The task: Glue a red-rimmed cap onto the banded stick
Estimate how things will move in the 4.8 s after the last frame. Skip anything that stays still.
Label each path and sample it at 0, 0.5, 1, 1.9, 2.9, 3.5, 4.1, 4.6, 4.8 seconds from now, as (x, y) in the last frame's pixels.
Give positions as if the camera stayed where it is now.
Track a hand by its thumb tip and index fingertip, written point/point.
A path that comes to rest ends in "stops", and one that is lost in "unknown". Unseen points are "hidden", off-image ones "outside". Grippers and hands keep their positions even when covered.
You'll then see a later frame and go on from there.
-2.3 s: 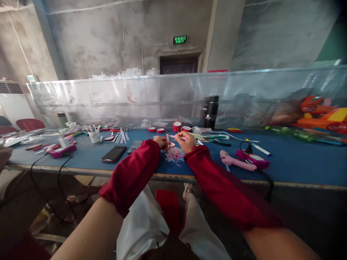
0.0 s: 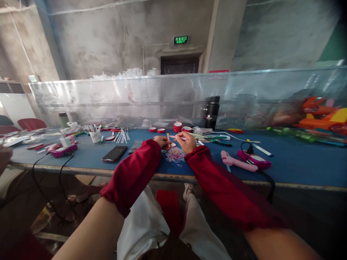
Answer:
left hand: (173, 142)/(172, 143) (173, 143)/(172, 143) (174, 142)/(174, 140) (176, 143)/(176, 143) (172, 150)/(175, 141) (176, 142)/(178, 139) stops

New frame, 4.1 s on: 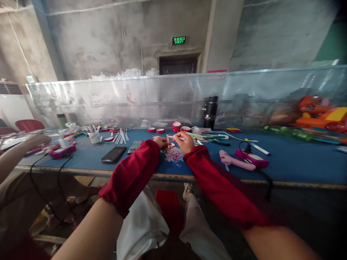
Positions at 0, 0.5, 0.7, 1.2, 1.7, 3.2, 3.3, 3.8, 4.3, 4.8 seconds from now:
left hand: (175, 142)/(177, 140) (175, 141)/(177, 138) (174, 140)/(175, 139) (173, 143)/(171, 144) stops

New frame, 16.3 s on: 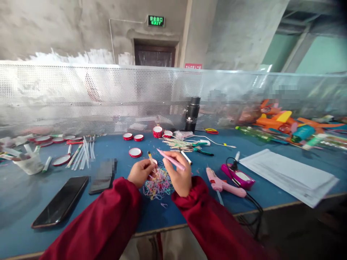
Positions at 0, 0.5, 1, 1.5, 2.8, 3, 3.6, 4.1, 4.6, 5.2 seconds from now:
pink marker pen: (171, 160) (176, 165) (174, 162) (171, 160) (166, 163) stops
right hand: (166, 159)/(164, 156) (169, 163)/(167, 162) (167, 160)/(166, 158) (166, 158)/(167, 159) (162, 161)/(163, 164) (160, 162)/(161, 164) (160, 161)/(161, 164) (161, 161)/(161, 163) (161, 160)/(160, 159) (162, 162)/(161, 162)

